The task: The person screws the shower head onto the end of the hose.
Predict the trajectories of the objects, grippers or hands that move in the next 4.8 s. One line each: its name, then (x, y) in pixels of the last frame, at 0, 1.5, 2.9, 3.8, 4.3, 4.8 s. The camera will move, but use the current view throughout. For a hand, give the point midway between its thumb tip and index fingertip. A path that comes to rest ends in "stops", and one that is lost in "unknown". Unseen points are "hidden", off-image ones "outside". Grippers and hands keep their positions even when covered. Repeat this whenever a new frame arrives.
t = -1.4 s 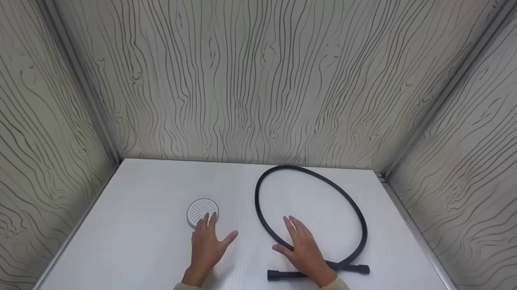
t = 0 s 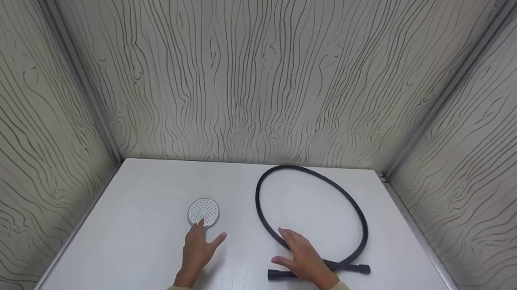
left hand: (220, 233) (214, 243) (209, 251) (210, 249) stops
right hand: (281, 250) (278, 266) (280, 286) stops

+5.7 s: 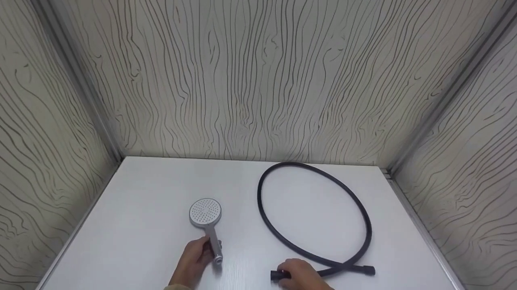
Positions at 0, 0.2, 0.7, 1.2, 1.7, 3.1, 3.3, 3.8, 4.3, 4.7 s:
chrome shower head: (208, 222) (208, 221) (207, 219) (205, 212) (204, 213) (203, 212) (204, 211) (209, 209) (215, 210) (215, 211)
left hand: (217, 242) (215, 241) (214, 236) (216, 232) (217, 232) (222, 232) (224, 231) (231, 230) (236, 231) (238, 232)
right hand: (284, 287) (284, 287) (282, 281) (283, 281) (284, 280) (278, 266) (277, 264) (273, 259) (271, 259) (269, 260)

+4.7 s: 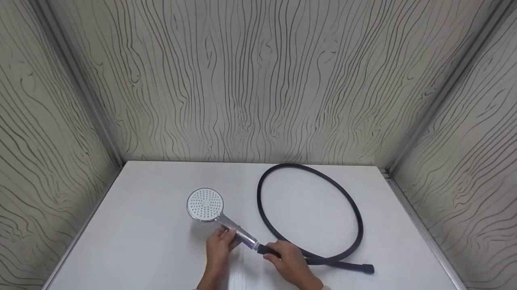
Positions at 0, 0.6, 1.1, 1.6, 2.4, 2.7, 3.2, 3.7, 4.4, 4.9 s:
chrome shower head: (215, 213) (211, 214) (211, 218) (210, 223) (209, 221) (208, 221) (208, 222) (209, 223) stops

